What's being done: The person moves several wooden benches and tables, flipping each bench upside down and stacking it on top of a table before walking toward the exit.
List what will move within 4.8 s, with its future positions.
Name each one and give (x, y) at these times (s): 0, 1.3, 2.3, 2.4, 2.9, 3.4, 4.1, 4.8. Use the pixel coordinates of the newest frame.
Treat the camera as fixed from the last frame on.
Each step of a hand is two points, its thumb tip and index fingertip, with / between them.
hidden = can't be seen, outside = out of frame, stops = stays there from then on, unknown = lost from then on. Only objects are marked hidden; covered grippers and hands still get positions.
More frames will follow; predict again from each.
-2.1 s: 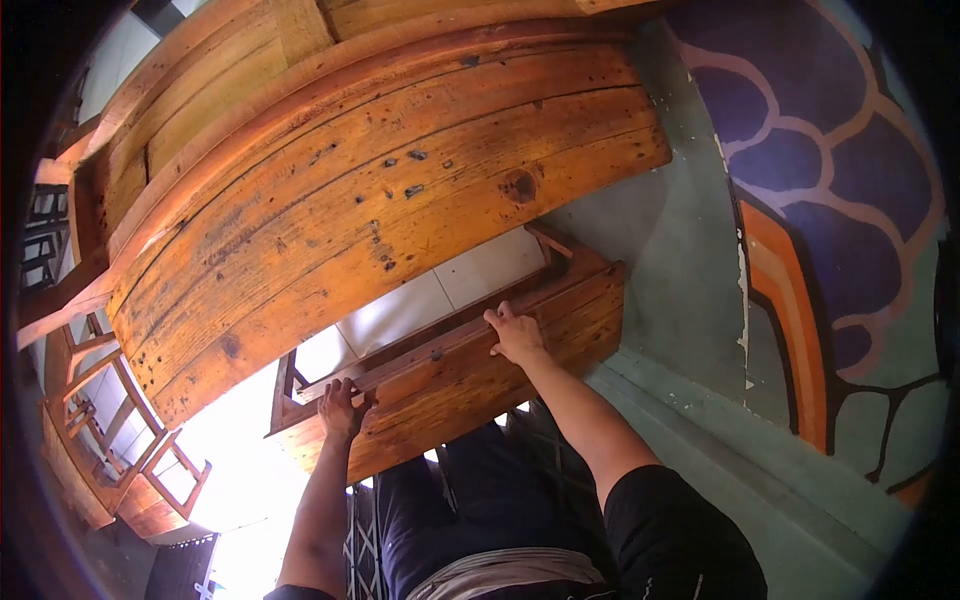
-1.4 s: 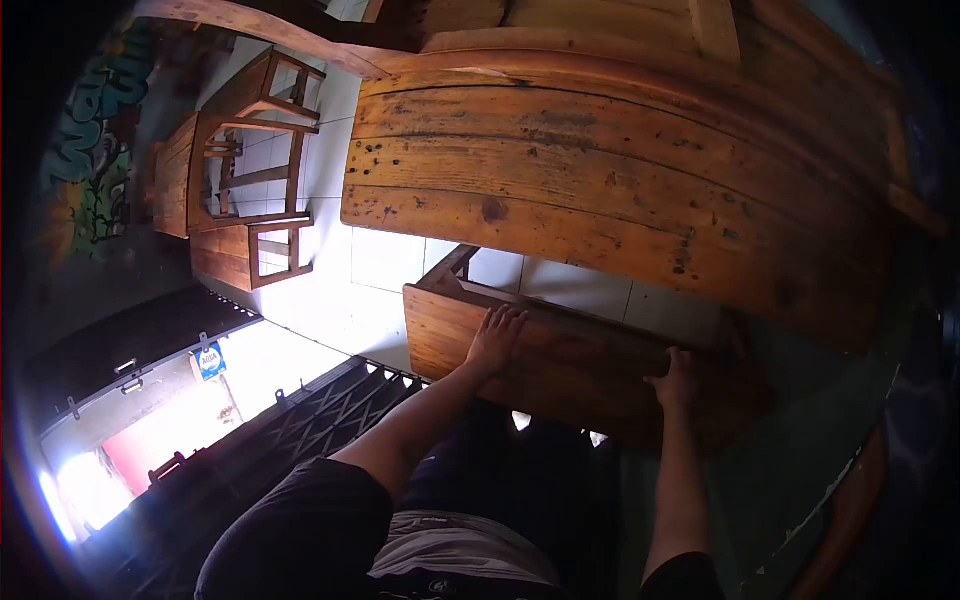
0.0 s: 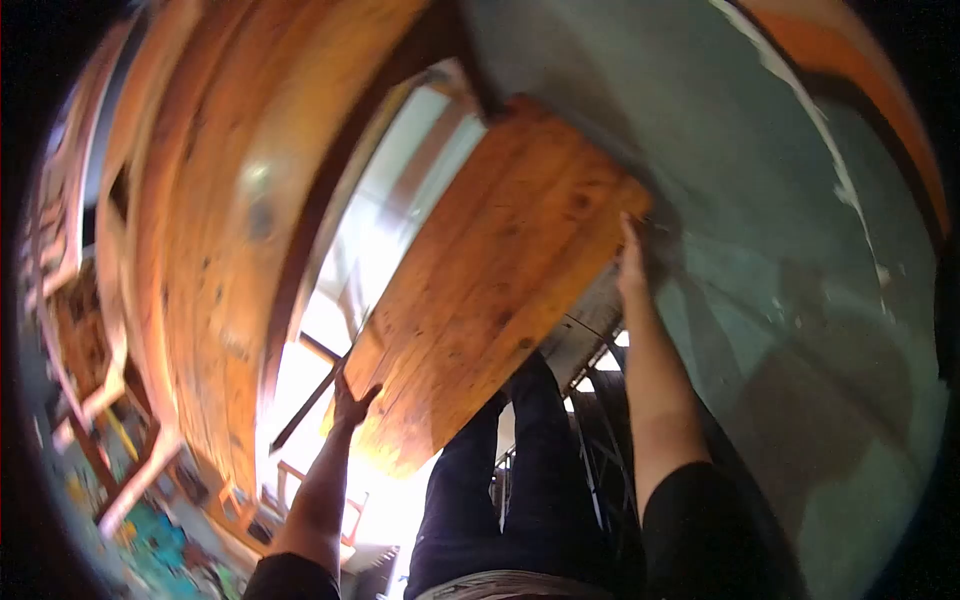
long wooden bench: (480, 285) (443, 404) (216, 547) (202, 541) (172, 545) (152, 485) hidden hidden
left hand: (378, 390)/(341, 367) (343, 493)/(343, 508) (221, 553)/(234, 567) (213, 543)/(225, 555) (164, 523)/(169, 523) unknown
right hand: (625, 216)/(625, 215) (555, 302)/(578, 307) unknown

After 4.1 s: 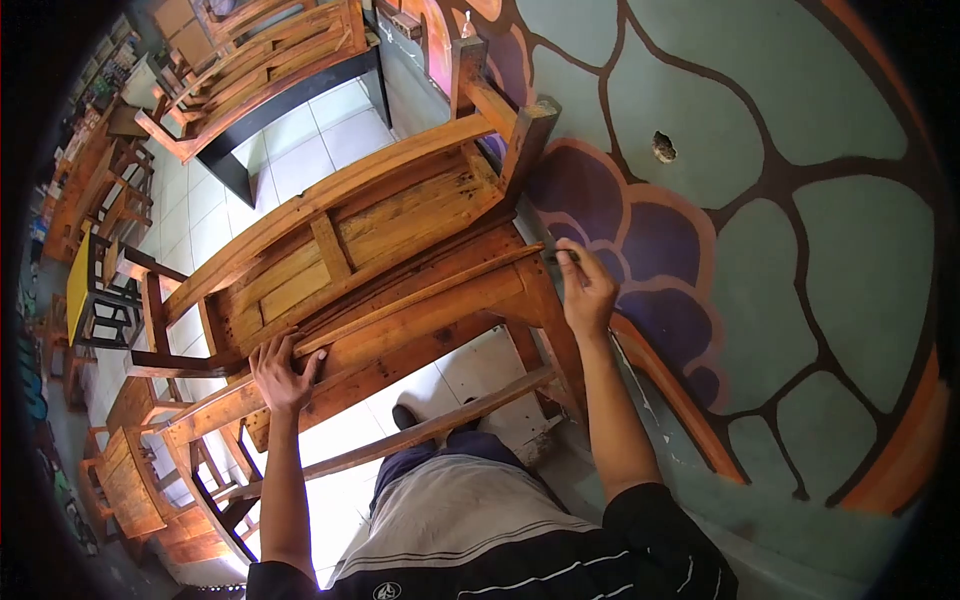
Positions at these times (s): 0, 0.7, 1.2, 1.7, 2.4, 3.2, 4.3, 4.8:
long wooden bench: (390, 337) (391, 346) (322, 357) (297, 356) (344, 346) (351, 342) (369, 368) (375, 366)
left hand: (323, 350)/(297, 337) (320, 348)/(297, 340) (314, 351)/(287, 339) (308, 371)/(282, 341) (320, 493)/(302, 471) (303, 484)/(279, 483) (294, 468)/(266, 450) (289, 428)/(266, 393)
right hand: (565, 254)/(567, 244) (557, 249)/(557, 241) (452, 369)/(460, 368) (393, 464)/(386, 434) (410, 446)/(401, 424) (393, 457)/(392, 434) (375, 408)/(391, 405) (378, 359)/(393, 368)

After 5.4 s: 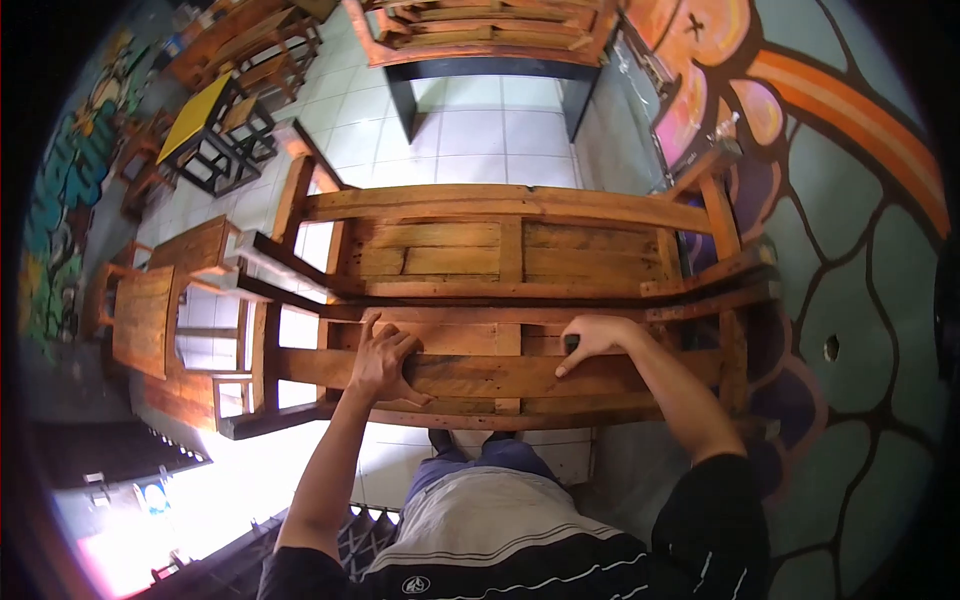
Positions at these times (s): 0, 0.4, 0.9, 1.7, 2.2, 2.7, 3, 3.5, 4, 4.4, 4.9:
long wooden bench: (506, 371) (488, 348) stops
left hand: (425, 397)/(418, 344) (333, 369)/(375, 340) (369, 462)/(364, 489) (263, 474)/(260, 491) (303, 504)/(300, 502) (237, 471)/(234, 472) (221, 450)/(223, 452) (229, 468)/(233, 466) (192, 493)/(195, 491) (203, 487)/(207, 487) (202, 499)/(206, 504)
right hand: (567, 378)/(575, 368) (540, 384)/(538, 379) (380, 494)/(384, 487) (258, 480)/(267, 480) (217, 420)/(225, 422) (183, 400)/(189, 403) (197, 385)/(202, 390) (137, 389)/(141, 391) (135, 448)/(139, 450) (130, 422)/(134, 424) (123, 404)/(128, 406)

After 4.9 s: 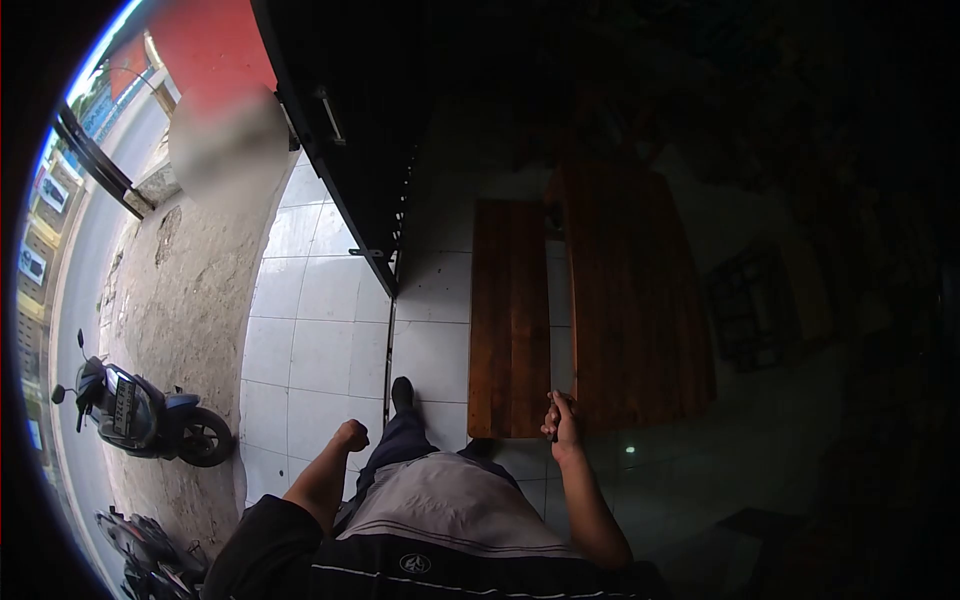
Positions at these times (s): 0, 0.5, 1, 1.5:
left hand: (368, 441)/(360, 439) (383, 330)/(377, 325) (406, 317)/(401, 308) (437, 296)/(434, 288)
right hand: (555, 392)/(549, 398) (518, 362)/(511, 368) (507, 387)/(498, 389) (538, 392)/(521, 397)

